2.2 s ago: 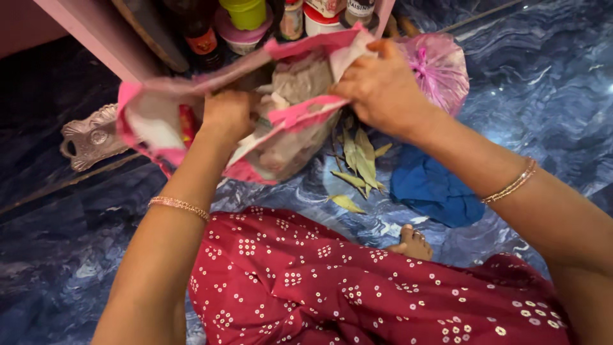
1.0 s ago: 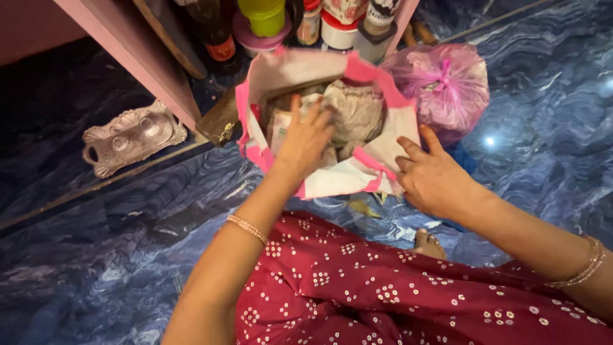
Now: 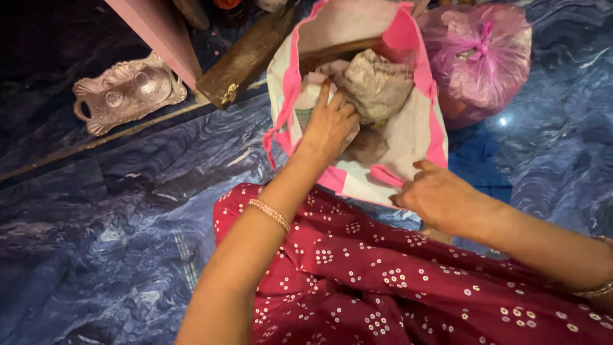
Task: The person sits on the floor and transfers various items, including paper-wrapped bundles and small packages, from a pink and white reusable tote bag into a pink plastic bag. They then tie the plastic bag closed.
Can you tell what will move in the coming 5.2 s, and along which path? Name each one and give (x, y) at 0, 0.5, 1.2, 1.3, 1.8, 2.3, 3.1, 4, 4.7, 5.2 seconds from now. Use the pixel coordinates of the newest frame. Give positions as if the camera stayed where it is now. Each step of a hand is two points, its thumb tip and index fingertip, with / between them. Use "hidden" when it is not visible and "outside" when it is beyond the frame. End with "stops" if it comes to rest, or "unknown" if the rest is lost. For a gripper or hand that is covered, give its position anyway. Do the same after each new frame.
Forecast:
pink and white tote bag: (356, 105) (352, 97) (310, 68) (310, 83) (318, 92) (334, 80) (310, 89) (315, 80) stops
bunch of dried leaves: hidden hidden (388, 142) (390, 142) (409, 133) (433, 121) (282, 49) (334, 79) stops
white paper packet with green print: (314, 107) (302, 108) (311, 117) (312, 122) (324, 121) (325, 112) (298, 123) stops
left hand: (348, 127)/(350, 120) (337, 129)/(349, 116) (328, 110)/(323, 78) (329, 119)/(326, 88) (336, 128)/(334, 94) (329, 131)/(328, 95) (255, 82)/(231, 52) (379, 170)/(366, 147) (382, 153)/(377, 158) (376, 164)/(359, 149)
right hand: (413, 210)/(400, 205) (408, 198)/(388, 169) (383, 156)/(405, 129) (377, 156)/(408, 135) (370, 147)/(381, 137) (426, 141)/(429, 112) (316, 75)/(301, 23) (413, 153)/(411, 148) (393, 170)/(391, 162) (390, 131)/(385, 113)

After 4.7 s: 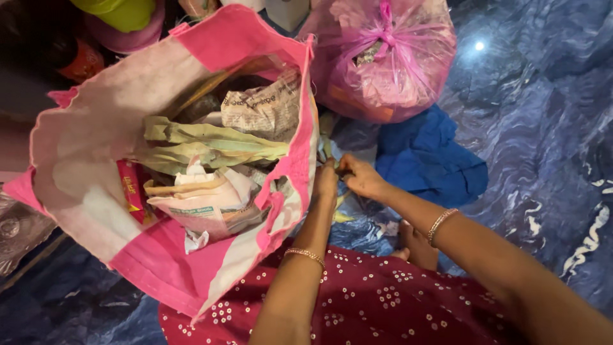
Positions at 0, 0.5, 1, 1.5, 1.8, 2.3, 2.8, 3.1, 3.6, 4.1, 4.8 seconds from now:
pink and white tote bag: (177, 163) (177, 163) (177, 163) (177, 163) (177, 163) (177, 163) (177, 163) (177, 163) (177, 163) (178, 174) (203, 166)
bunch of dry twigs: (335, 168) (342, 170) (342, 170) (324, 158) (337, 134) (406, 49) hidden hidden hidden (56, 252) outside
pale green dried leaf: (341, 213) (341, 213) (341, 213) (328, 195) (329, 199) (369, 213) (65, 194) (131, 179) (127, 213) hidden hidden
left hand: (331, 159)/(331, 163) (323, 180)/(302, 169) (338, 227)/(324, 190) (317, 197)/(308, 186) (314, 197)/(308, 191) (330, 224)/(330, 213) (66, 209)/(52, 179) (121, 191)/(114, 158) (126, 252)/(76, 223) (119, 280)/(44, 242) (86, 244)/(7, 215)
right hand: (346, 176)/(342, 168) (329, 137)/(316, 121) (343, 149)/(349, 141) (327, 168)/(327, 150) (350, 150)/(349, 132) (442, 67)/(422, 42) (132, 156)/(80, 157) (63, 125)/(17, 118) (91, 169)/(59, 175) (178, 204)/(151, 197) (271, 148)/(284, 102)

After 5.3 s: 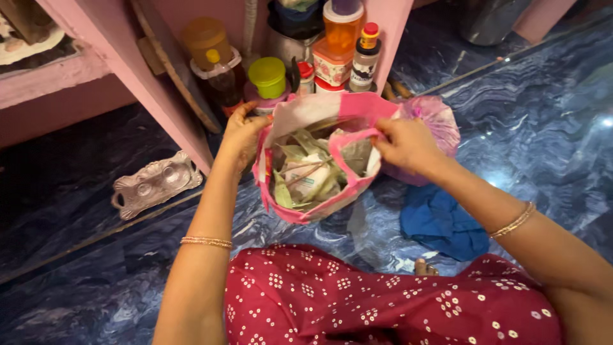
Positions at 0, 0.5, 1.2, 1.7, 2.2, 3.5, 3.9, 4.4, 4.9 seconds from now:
pink and white tote bag: (321, 155) (337, 157) (343, 149) (334, 159) (330, 148) (320, 156) (316, 167) (321, 161) (334, 159)
left hand: (269, 118)/(260, 103) (307, 163)/(300, 139) (331, 157)/(316, 120) (456, 229)/(457, 177) (487, 253)/(489, 211) (268, 194)/(270, 170) (278, 193)/(265, 169) (292, 200)/(283, 179) (317, 217)/(308, 193)
right hand: (377, 142)/(382, 139) (454, 95)/(438, 97) (447, 98)/(445, 83) (409, 107)/(407, 98) (366, 140)/(364, 124) (392, 135)/(394, 110) (391, 190)/(388, 171) (372, 157)/(375, 141) (342, 147)/(357, 138)

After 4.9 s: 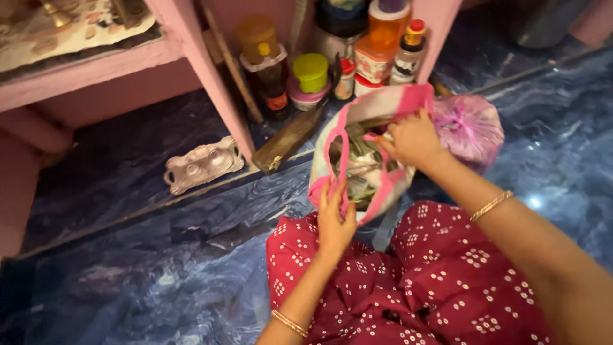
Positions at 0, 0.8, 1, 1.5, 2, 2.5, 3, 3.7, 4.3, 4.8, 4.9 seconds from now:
pink and white tote bag: (369, 153) (376, 149) (382, 148) (380, 146) (389, 150) (388, 155) (392, 157) stops
left hand: (352, 204)/(345, 182) (404, 193)/(406, 182) (454, 173)/(458, 163) (424, 150)/(430, 124) (407, 165)/(406, 159) (392, 152)/(379, 145) (391, 178)/(385, 155) (402, 147)/(394, 161) (404, 147)/(399, 150) (389, 153)/(390, 143) (389, 150)/(382, 142)
right hand: (379, 141)/(394, 134) (425, 145)/(414, 142) (402, 158)/(399, 133) (418, 148)/(398, 143) (412, 149)/(407, 153) (409, 181)/(402, 172) (420, 180)/(411, 171) (412, 184)/(402, 169) (418, 189)/(406, 175) (428, 179)/(419, 168) (430, 173)/(426, 159)

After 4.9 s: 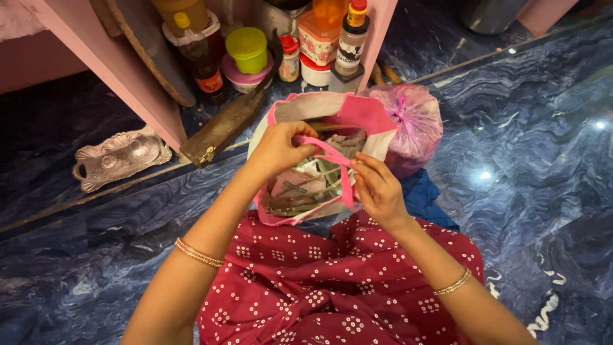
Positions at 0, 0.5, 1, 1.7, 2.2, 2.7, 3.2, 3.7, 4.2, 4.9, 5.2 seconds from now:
pink and white tote bag: (321, 159) (320, 160) (323, 159) (312, 153) (296, 156) (303, 151) (305, 150) (316, 152) (310, 146) (306, 164) (305, 165)
left hand: (317, 151)/(311, 140) (309, 160)/(324, 147) (327, 140)/(320, 175) (300, 104)/(293, 103) (253, 94)/(246, 99) (260, 112)/(253, 100) (298, 163)/(291, 142) (301, 175)/(304, 164) (237, 146)/(242, 136) (168, 88)/(193, 78) (154, 139)/(181, 131)
right hand: (359, 177)/(353, 163) (330, 196)/(322, 181) (340, 185)/(331, 170) (341, 169)/(347, 138) (348, 204)/(353, 199) (345, 201)/(344, 199) (340, 187)/(330, 179) (318, 167)/(314, 148) (365, 165)/(374, 166) (376, 208)/(375, 192) (425, 178)/(426, 158)

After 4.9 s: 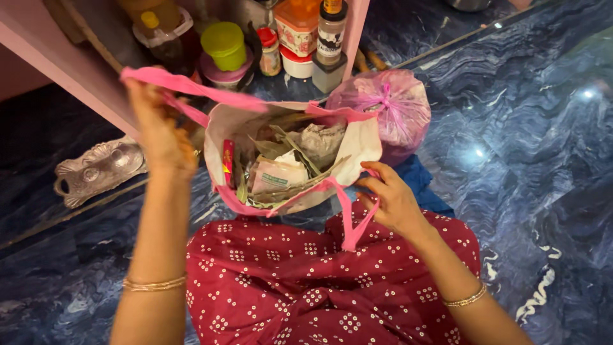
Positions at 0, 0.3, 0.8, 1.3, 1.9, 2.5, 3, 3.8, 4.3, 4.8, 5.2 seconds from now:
pink and white tote bag: (290, 158) (289, 160) (287, 164) (290, 163) (285, 149) (267, 188) (285, 189) (271, 172) (273, 176) (268, 187) (267, 181)
knotted pink plastic bag: (388, 113) (388, 113) (382, 110) (389, 123) (493, 55) (331, 81) (281, 100) (236, 71) (267, 80) (260, 110) (273, 109)
left hand: (132, 91)/(160, 78) (127, 145)/(157, 134) (140, 198)/(157, 187) (236, 195)/(228, 182) (283, 223)/(274, 193) (283, 226)/(280, 220) (249, 197)/(230, 166) (212, 154)/(197, 133) (205, 166)/(189, 132) (195, 150)/(194, 134) (200, 119)/(207, 109)
right hand: (361, 199)/(359, 182) (410, 164)/(410, 143) (379, 120)/(376, 94) (412, 116)/(411, 104) (559, 42)/(561, 38) (483, 27)/(492, 14) (382, 48)/(392, 30) (309, 11)/outside (334, 40)/(313, 35) (322, 107)/(301, 101) (346, 109)/(327, 101)

